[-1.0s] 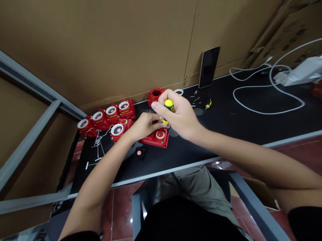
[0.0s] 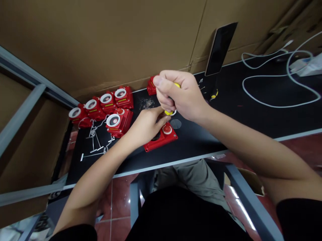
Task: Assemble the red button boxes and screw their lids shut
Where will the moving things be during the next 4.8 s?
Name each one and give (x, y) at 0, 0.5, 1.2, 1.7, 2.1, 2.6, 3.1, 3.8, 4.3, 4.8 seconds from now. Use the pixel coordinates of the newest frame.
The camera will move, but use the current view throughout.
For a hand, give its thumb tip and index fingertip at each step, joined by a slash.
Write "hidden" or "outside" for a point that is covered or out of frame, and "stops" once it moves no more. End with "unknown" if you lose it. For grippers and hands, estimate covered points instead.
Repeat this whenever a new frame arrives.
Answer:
green and yellow screwdriver: (172, 104) (175, 107) (178, 106) (186, 108) (192, 108) (188, 108) (180, 112) (176, 104) (170, 101) (170, 100)
left hand: (169, 118)/(169, 119) (176, 129)/(173, 118) (153, 190)/(154, 197) unknown
right hand: (148, 72)/(168, 98) (152, 80)/(177, 101) (159, 78)/(179, 106) (161, 76)/(181, 104) (178, 63)/(180, 106) (175, 63)/(176, 105) (153, 91)/(168, 105) (148, 66)/(165, 91) (144, 59)/(166, 96) (144, 58)/(166, 102)

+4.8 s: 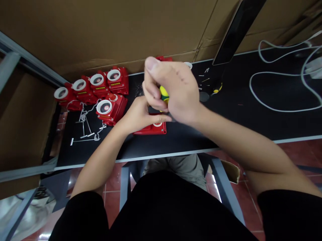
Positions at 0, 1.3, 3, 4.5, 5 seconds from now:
green and yellow screwdriver: (165, 96) (163, 94) (183, 90) (179, 92) (171, 100)
red button box lid: (152, 123) (151, 122) (146, 124) (146, 119) (148, 121)
left hand: (175, 119)/(167, 111) (169, 104)/(157, 102) (147, 111)/(156, 106) (157, 125)/(158, 114) (155, 124)/(160, 122)
right hand: (132, 33)/(160, 95) (143, 59)/(159, 89) (152, 86)/(178, 93) (138, 41)/(184, 85) (154, 78)/(174, 98)

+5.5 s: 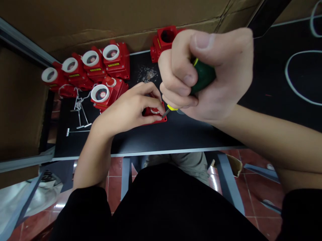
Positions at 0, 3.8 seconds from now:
red button box lid: (150, 112) (146, 118)
red button box base: (153, 121) (146, 127)
left hand: (160, 118)/(164, 117) (176, 115)/(176, 110)

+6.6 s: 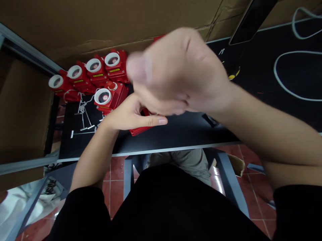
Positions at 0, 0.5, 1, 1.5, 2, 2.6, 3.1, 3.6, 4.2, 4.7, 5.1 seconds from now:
green and yellow screwdriver: hidden hidden hidden (158, 105) (169, 74) (182, 88) (173, 78) (201, 26) hidden (186, 93) (209, 71)
red button box lid: (146, 118) (148, 117) (149, 117) (158, 116) (150, 115) (148, 114) (148, 113) (147, 112) (147, 111) (143, 110) (141, 111)
red button box base: (142, 129) (145, 128) (148, 126) (157, 120) (147, 123) (144, 124) (145, 123) (146, 120) (149, 118) (146, 116) (139, 116)

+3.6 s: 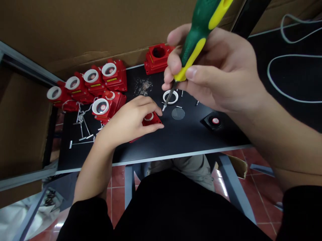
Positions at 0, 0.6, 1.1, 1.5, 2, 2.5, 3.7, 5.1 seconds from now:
green and yellow screwdriver: (194, 46) hidden (184, 100) (205, 78) (182, 135) (175, 130) (178, 128) (178, 128)
red button box lid: (146, 120) (146, 119) (142, 119) (140, 119) (110, 112) (154, 154) (144, 146) (155, 81)
red button box base: (145, 130) (147, 129) (144, 128) (138, 126) stops
white plastic ring: (171, 96) (171, 96) (171, 96) (171, 96) (171, 96) (171, 96) (171, 96) (203, 28)
left hand: (163, 124)/(160, 119) (164, 113)/(159, 115) (154, 116)/(146, 112) (141, 130)/(140, 111) (120, 129)/(99, 104) (158, 164)/(154, 145) (134, 123)/(133, 118) (149, 93)/(139, 70)
right hand: (177, 76)/(174, 42) (232, 30)/(254, 37) (176, 108)/(179, 108) (192, 89)/(204, 88) (185, 134)/(176, 129) (179, 132)/(170, 125) (188, 109)/(184, 107) (197, 51)/(193, 11)

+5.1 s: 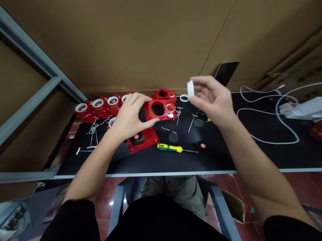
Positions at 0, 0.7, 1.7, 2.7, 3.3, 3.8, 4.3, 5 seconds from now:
red button box lid: (160, 110) (159, 122) (143, 100) (158, 111) (157, 111) (157, 114) (162, 122) (157, 121)
black switch module with red button: (137, 138) hidden (136, 135) (198, 139) (200, 138) hidden hidden hidden
white plastic ring: (191, 89) (165, 120) (140, 97) (156, 108) (155, 108) (157, 110) (163, 119) (164, 120)
left hand: (156, 117)/(151, 102) (159, 130)/(157, 114) (141, 108)/(139, 92) (154, 119)/(156, 103) (154, 118)/(155, 103) (154, 121)/(152, 104) (160, 129)/(158, 114) (163, 130)/(159, 112)
right hand: (188, 99)/(186, 81) (167, 129)/(162, 117) (140, 141)/(144, 142) (212, 140)/(206, 141) unknown

